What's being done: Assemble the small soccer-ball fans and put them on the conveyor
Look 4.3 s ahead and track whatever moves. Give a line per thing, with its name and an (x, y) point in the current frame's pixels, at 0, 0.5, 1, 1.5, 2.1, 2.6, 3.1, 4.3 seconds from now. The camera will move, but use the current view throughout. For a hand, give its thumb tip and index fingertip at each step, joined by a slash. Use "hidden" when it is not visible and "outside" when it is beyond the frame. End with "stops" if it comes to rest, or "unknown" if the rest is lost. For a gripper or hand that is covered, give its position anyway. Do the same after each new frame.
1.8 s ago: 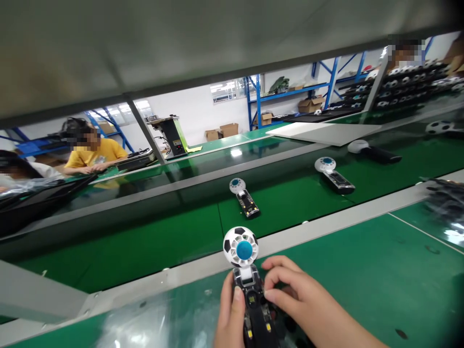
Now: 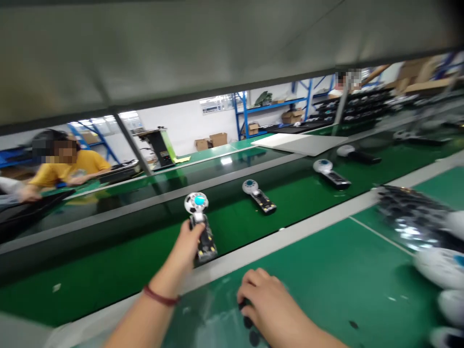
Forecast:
soccer-ball handheld fan: (201, 225) (224, 198) stops
soccer-ball handheld fan: (450, 339) outside (227, 261) (241, 296) (244, 302) (245, 303) (245, 306) (243, 312)
left hand: (201, 222)/(194, 218) outside (229, 238)/(221, 229) (232, 274)/(222, 270) (237, 276)/(224, 271) (237, 276)/(226, 270) stops
right hand: (242, 306)/(236, 307) (230, 297)/(235, 291) (241, 267)/(240, 268) (255, 311)/(251, 321) (261, 323)/(257, 339) (253, 320)/(246, 344) (256, 323)/(251, 346) (268, 316)/(256, 323)

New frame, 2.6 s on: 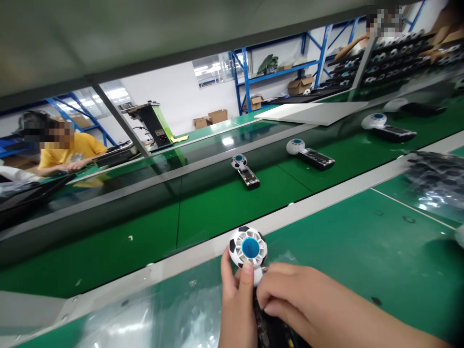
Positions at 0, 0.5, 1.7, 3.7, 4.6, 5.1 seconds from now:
soccer-ball handheld fan: (257, 282) (257, 286) (255, 293) (256, 177) stops
white-headed handheld fan: outside outside outside (227, 267) (226, 269) (228, 270)
left hand: (246, 253)/(233, 246) (247, 253)/(234, 245) (247, 252)/(234, 244) (230, 260)/(239, 267) (237, 275)/(226, 262) (238, 281)/(226, 263)
right hand: (266, 299)/(259, 325) (269, 301)/(264, 324) (282, 293)/(268, 300) outside/(291, 318) (274, 295)/(266, 301) (274, 287)/(272, 291)

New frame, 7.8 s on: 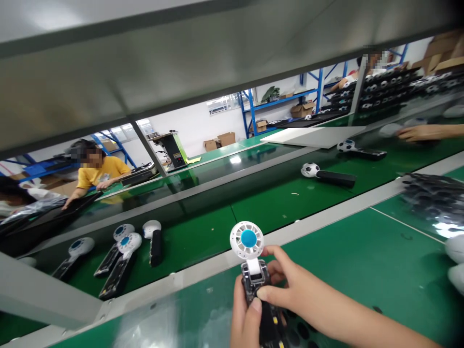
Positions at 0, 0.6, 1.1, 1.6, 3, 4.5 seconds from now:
white-headed handheld fan: (256, 280) (231, 219) (335, 160) stops
white-headed handheld fan: (154, 241) (154, 241) (154, 241) (154, 241) (266, 239) (249, 239)
left hand: (254, 290)/(247, 272) (234, 215)/(236, 215) (240, 251)/(234, 233) (224, 245)/(220, 222) (283, 281)/(255, 257) (244, 248)/(250, 253)
right hand: (263, 288)/(256, 258) (290, 301)/(273, 290) (258, 297)/(260, 298) (263, 302)/(265, 307) (271, 262)/(265, 269) (283, 274)/(273, 275)

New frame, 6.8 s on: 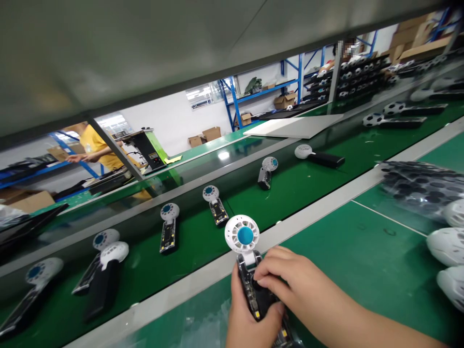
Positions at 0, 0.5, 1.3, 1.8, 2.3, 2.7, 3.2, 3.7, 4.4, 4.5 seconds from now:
white-headed handheld fan: (252, 274) (257, 278) (212, 195) (274, 168) stops
white-headed handheld fan: (215, 205) (215, 205) (215, 205) (254, 182) (237, 263) (240, 263) (241, 262) (242, 262) (239, 265) (238, 266)
left hand: (277, 302)/(242, 262) (257, 288)/(239, 261) (225, 189)/(219, 187) (258, 193)/(257, 194) (265, 278)/(243, 268) (269, 286)/(247, 265) (270, 288)/(249, 266) (270, 286)/(248, 266) (265, 281)/(247, 264) (263, 278)/(246, 265)
right hand: (264, 276)/(256, 289) (263, 282)/(257, 244) (285, 307)/(277, 317) unknown

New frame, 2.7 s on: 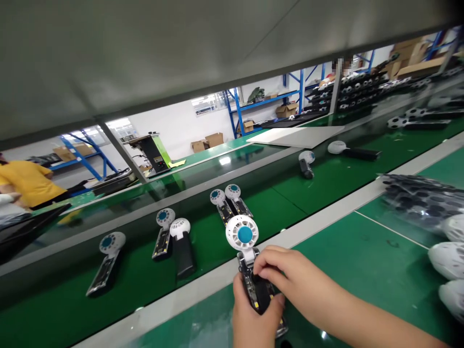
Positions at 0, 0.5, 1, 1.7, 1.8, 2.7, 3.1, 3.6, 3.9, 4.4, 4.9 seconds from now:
white-headed handheld fan: (251, 268) (252, 267) (252, 267) (248, 269) (248, 271) (183, 232) (212, 216) stops
white-headed handheld fan: (222, 206) (222, 206) (222, 206) (222, 206) (222, 206) (262, 185) (231, 271) (231, 296) (233, 294) stops
left hand: (274, 294)/(251, 272) (275, 295)/(254, 273) (276, 294)/(253, 273) (270, 288)/(252, 271) (268, 286)/(250, 272) (183, 229)/(181, 229) (232, 254)/(241, 254) (221, 282)/(222, 271) (223, 284)/(224, 271) stops
right hand: (266, 271)/(258, 282) (268, 272)/(255, 284) (266, 272)/(254, 283) (275, 299)/(248, 288) (275, 303)/(247, 290) (265, 196)/(267, 187) (277, 319)/(258, 285) (284, 343)/(270, 344) (269, 314)/(265, 324) (248, 290)/(235, 305) (247, 290)/(240, 298)

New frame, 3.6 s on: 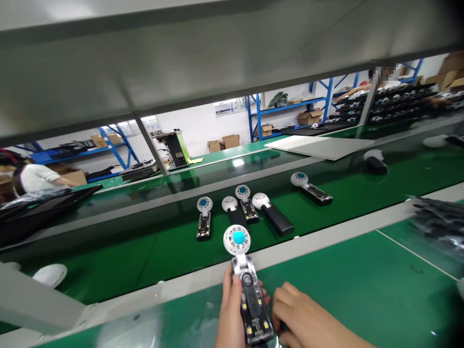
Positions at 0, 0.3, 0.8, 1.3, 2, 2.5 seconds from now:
white-headed handheld fan: (247, 282) (250, 281) (253, 278) (252, 278) (246, 276) (230, 240)
white-headed handheld fan: (272, 213) (272, 213) (272, 213) (272, 213) (272, 213) (315, 197)
left hand: (236, 271)/(236, 263) (238, 273)/(237, 263) (241, 276)/(239, 265) (239, 276)/(237, 266) (242, 276)/(237, 267) (232, 234)/(230, 237)
right hand: (290, 337)/(277, 334) (279, 306)/(276, 313) (262, 282)/(249, 291) (260, 281)/(254, 286) (266, 306)/(245, 290) (312, 196)/(315, 188)

